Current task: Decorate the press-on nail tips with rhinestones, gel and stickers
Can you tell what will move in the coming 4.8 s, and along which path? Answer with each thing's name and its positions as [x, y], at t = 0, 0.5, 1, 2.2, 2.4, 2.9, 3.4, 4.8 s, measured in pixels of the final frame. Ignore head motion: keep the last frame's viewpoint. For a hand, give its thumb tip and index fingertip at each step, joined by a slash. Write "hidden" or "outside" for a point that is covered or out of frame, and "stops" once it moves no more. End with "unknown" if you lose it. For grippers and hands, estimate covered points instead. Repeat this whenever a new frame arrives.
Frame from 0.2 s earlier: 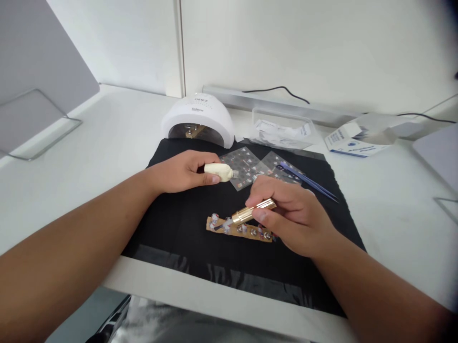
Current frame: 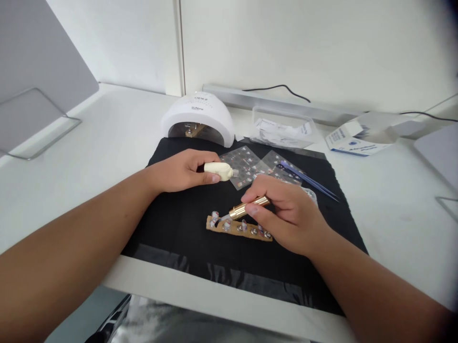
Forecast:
cream gel polish bottle: [219, 171] [219, 170] [219, 171] [218, 170] [219, 171] [219, 170] [219, 171] [223, 180]
gold brush cap: [250, 207] [254, 205] [257, 209] [251, 208] [258, 216] [266, 225] [269, 214] [289, 178]
left hand: [224, 180]/[220, 177] [223, 179]/[220, 176] [223, 179]/[221, 177] [222, 179]/[220, 176] [223, 179]/[219, 177] [223, 179]/[220, 177] [223, 180]/[219, 177] [226, 191]/[225, 186]
right hand: [248, 202]/[245, 206] [252, 200]/[249, 204] [253, 205]/[250, 210] [252, 205]/[248, 210] [254, 212]/[252, 221] [262, 218]/[261, 229] [272, 204]/[265, 217] [291, 172]/[287, 173]

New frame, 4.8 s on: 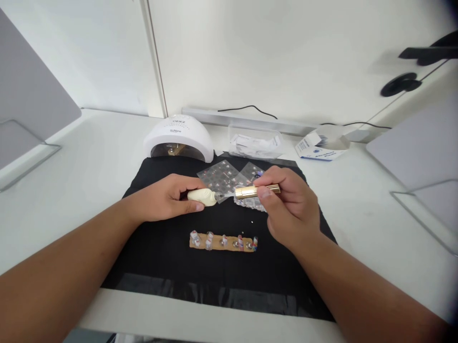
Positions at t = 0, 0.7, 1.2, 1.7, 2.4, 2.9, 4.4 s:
gold brush cap: [256, 191] [242, 192] [243, 190] [235, 190] [239, 190] [240, 185] [239, 192]
right hand: [258, 186]/[254, 188] [238, 196]/[239, 177] [238, 195]/[237, 181] [232, 193]/[229, 187] [235, 188]/[245, 196] [236, 182]/[251, 196] [239, 192]/[231, 190]

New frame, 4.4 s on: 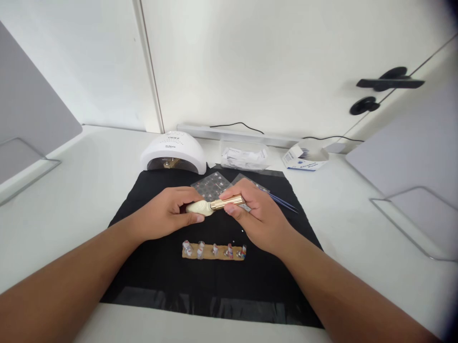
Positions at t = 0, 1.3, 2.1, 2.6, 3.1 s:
cream gel polish bottle: [200, 208] [198, 198] [206, 210] [242, 183] [278, 174]
gold brush cap: [228, 202] [221, 182] [235, 201] [264, 169] [298, 162]
left hand: [205, 216]/[199, 215] [203, 207]/[203, 203] [210, 226]/[204, 211] [195, 203]/[195, 190] [188, 202]/[189, 198]
right hand: [227, 202]/[220, 201] [237, 198]/[236, 169] [211, 215]/[210, 210] [247, 183]/[252, 186] [282, 172]/[284, 175]

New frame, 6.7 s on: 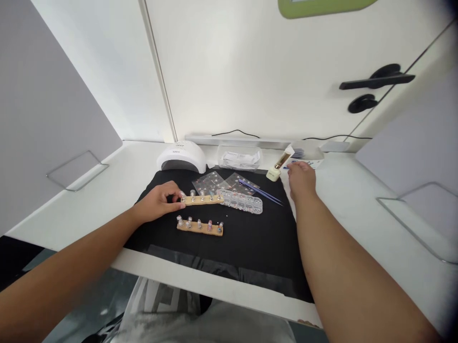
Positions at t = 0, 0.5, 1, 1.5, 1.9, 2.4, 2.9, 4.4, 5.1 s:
wooden strip with five nail tips: [201, 199] [206, 206] [203, 204] [197, 192] [193, 187] [196, 188] [197, 188] [190, 192] [193, 190]
left hand: [185, 204]/[176, 205] [189, 208]/[182, 208] [185, 203]/[180, 203] [179, 192]/[176, 195] [174, 189]/[176, 191] [177, 190]/[176, 193] [179, 191]/[175, 194] [171, 190]/[169, 192] [173, 190]/[174, 190]
right hand: [285, 159]/[286, 156] [287, 163]/[286, 165] [285, 161]/[287, 166] unknown

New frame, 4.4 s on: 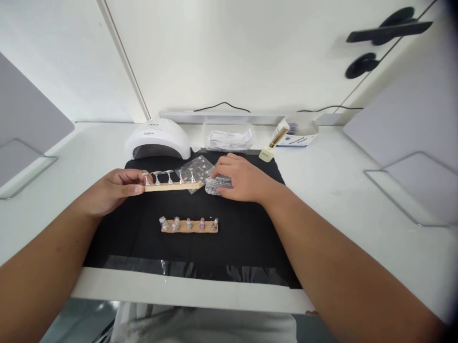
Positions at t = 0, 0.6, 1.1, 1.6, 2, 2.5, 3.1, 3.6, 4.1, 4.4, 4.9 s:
wooden strip with five nail tips: [172, 186] [176, 184] [180, 181] [179, 186] [181, 186] [183, 190] [181, 194] [181, 193] [181, 189] [185, 188] [186, 189]
right hand: [219, 189]/[213, 181] [206, 188]/[200, 174] [199, 184]/[206, 186] [200, 193]/[203, 185] [199, 193]/[201, 182] [205, 195]/[203, 189] [201, 194]/[202, 195] [204, 192]/[204, 193] [199, 192]/[201, 187] [196, 189]/[199, 184] [197, 189]/[200, 187]

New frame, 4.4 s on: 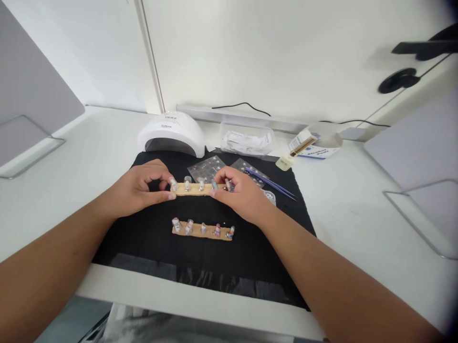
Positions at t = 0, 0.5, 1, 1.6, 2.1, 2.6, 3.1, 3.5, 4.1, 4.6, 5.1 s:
wooden strip with five nail tips: [203, 231] [203, 231] [203, 231] [203, 231] [203, 231] [204, 230] [178, 183] [163, 163] [161, 150] [165, 147] hidden
wooden strip with five nail tips: [201, 189] [202, 189] [199, 187] [217, 171] [247, 146] [246, 147] [249, 145] [244, 145] [245, 142] [249, 141] [252, 140]
left hand: [174, 193]/[171, 191] [174, 194]/[170, 192] [171, 190]/[169, 185] [170, 199]/[178, 188] [177, 241]/[178, 226] [179, 230]/[179, 226] [161, 190]/[156, 184] [154, 174]/[148, 171] [147, 165]/[140, 161] [158, 162]/[153, 155] [161, 161]/[156, 153]
right hand: [212, 191]/[216, 187] [214, 191]/[218, 189] [212, 195]/[211, 183] [229, 179]/[232, 175] [255, 155]/[262, 152] [253, 156]/[259, 152] [257, 154]/[263, 149] [252, 154]/[254, 149] [253, 151]/[252, 147] [257, 149]/[255, 146] [260, 148]/[259, 145]

